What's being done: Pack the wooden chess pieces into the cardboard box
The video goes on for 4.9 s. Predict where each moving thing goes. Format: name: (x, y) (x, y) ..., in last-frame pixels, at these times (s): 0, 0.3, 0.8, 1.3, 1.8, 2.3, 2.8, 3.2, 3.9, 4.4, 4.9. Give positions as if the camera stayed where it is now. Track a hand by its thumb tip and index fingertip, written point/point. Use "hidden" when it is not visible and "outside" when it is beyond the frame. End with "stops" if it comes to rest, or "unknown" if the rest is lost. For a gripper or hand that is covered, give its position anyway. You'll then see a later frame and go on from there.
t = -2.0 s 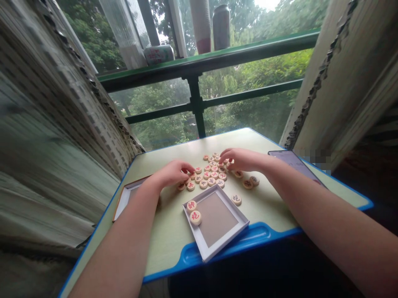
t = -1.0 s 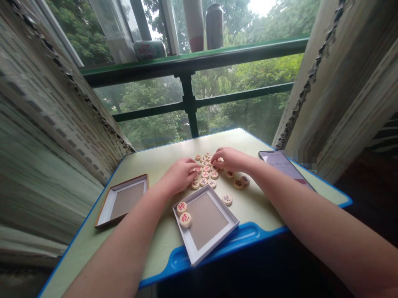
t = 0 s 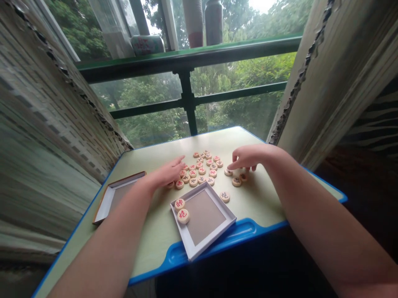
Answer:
wooden chess piece, red cannon: hidden hidden (228, 169) (196, 161) (200, 165) (201, 206) (197, 211) (191, 218) (186, 220) (182, 224) (182, 224)
left hand: (185, 162)/(187, 156) (166, 173)/(173, 164) (183, 176)/(180, 175) (196, 165)/(191, 166) (186, 167)/(187, 168) (177, 202)/(177, 201) (176, 194)/(177, 196) (178, 190)/(174, 193) (179, 193)/(174, 195) stops
right hand: (229, 172)/(236, 168) (234, 186)/(230, 173) (229, 175)/(225, 169) (195, 164)/(195, 164) (201, 166)/(196, 163) (205, 203)/(199, 208) (204, 208)/(202, 209) (199, 213)/(196, 215) (191, 220)/(193, 221) (190, 213)/(193, 217) (180, 213)/(179, 214)

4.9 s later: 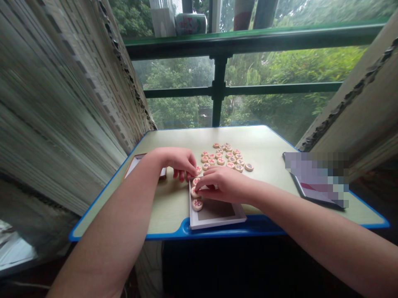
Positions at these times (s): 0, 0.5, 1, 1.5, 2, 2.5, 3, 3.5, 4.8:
left hand: (197, 177)/(193, 179) (196, 179)/(191, 179) (195, 178)/(191, 180) (194, 178)/(188, 178) (203, 166)/(205, 164) (204, 157)/(206, 157) (199, 156)/(202, 152) (199, 156)/(204, 152) (201, 150)/(201, 147)
right hand: (199, 193)/(197, 194) (205, 183)/(204, 187) (205, 184)/(197, 183) (230, 153)/(225, 152) (219, 156)/(217, 155) (217, 158)/(213, 155) (217, 159)/(212, 156) (224, 156)/(220, 156) (218, 158)/(214, 159)

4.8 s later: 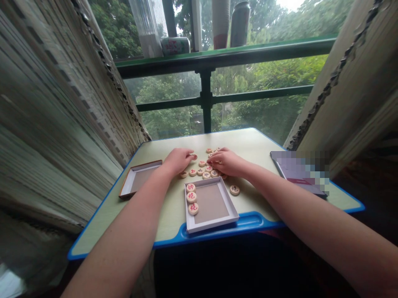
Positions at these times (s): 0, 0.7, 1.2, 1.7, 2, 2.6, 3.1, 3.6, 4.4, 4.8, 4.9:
wooden chess piece, red chariot: hidden hidden hidden hidden (231, 150) (223, 155) (200, 192) (193, 206) stops
left hand: (194, 156)/(194, 154) (208, 166)/(213, 167) (204, 164)/(211, 165) (200, 162)/(207, 162) (196, 165)/(201, 167) (184, 166)/(184, 170) (186, 183)/(178, 187) (185, 183)/(177, 188) (187, 181)/(177, 187) (190, 180)/(184, 184) (190, 181)/(185, 184)
right hand: (210, 162)/(207, 164) (239, 157)/(236, 156) (225, 157)/(221, 157) (230, 151)/(229, 152) (230, 150)/(227, 151) (222, 156)/(222, 156) (200, 196)/(200, 195) (191, 212)/(190, 212) (201, 177)/(198, 179) (218, 155)/(213, 155) (217, 157)/(212, 158)

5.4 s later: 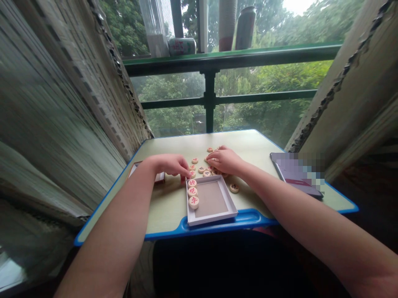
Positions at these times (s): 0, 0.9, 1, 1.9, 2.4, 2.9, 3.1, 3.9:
wooden chess piece, red chariot: (210, 164) (210, 166) (210, 166) (205, 186) (200, 201) (195, 201) stops
left hand: (194, 177)/(187, 182) (204, 177)/(195, 179) (205, 179)/(197, 180) (204, 172)/(199, 175) stops

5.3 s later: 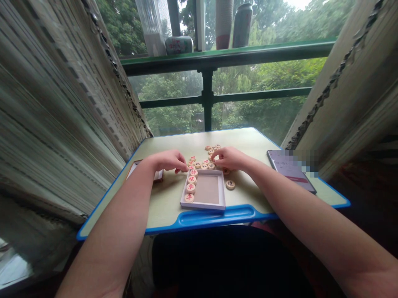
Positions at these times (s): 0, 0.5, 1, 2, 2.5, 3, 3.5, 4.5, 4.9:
wooden chess piece, red character: hidden hidden hidden (193, 159) (203, 157) (203, 157) (204, 155) (193, 194) (193, 194)
left hand: (187, 171)/(184, 173) (193, 169)/(188, 173) (191, 165)/(190, 166) (195, 161)/(194, 158) (205, 161)/(205, 155) (204, 157)/(201, 160) (204, 154)/(200, 157) (195, 153)/(192, 158) (196, 150)/(192, 157)
right hand: (217, 162)/(211, 160) (216, 162)/(212, 161) (215, 159)/(213, 159) (224, 148)/(221, 149) (205, 156)/(209, 162) (205, 155)/(207, 160) (205, 161)/(204, 152) (199, 197)/(194, 192) (199, 200)/(195, 194)

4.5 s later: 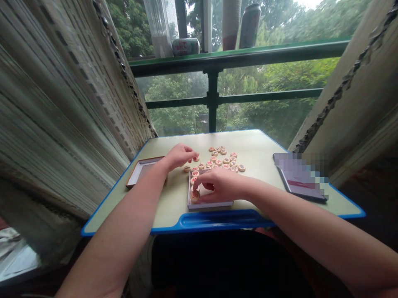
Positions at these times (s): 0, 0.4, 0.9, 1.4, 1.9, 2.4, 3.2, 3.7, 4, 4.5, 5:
left hand: (199, 155)/(196, 160) (200, 151)/(196, 158) (197, 150)/(194, 157) (195, 148)/(192, 156) (194, 148)/(190, 156) (195, 149)/(191, 156) (192, 147)/(190, 154) (178, 161)/(181, 164) (185, 169)/(190, 160) (191, 172)/(195, 168) (182, 179)/(192, 167)
right hand: (201, 200)/(196, 194) (201, 202)/(197, 196) (201, 201)/(195, 197) (199, 200)/(195, 196) (199, 199)/(194, 195) (205, 195)/(202, 192) (199, 182)/(205, 186) (223, 149)/(224, 156) (241, 180)/(237, 175) (236, 173)/(232, 174) (217, 155)/(212, 155)

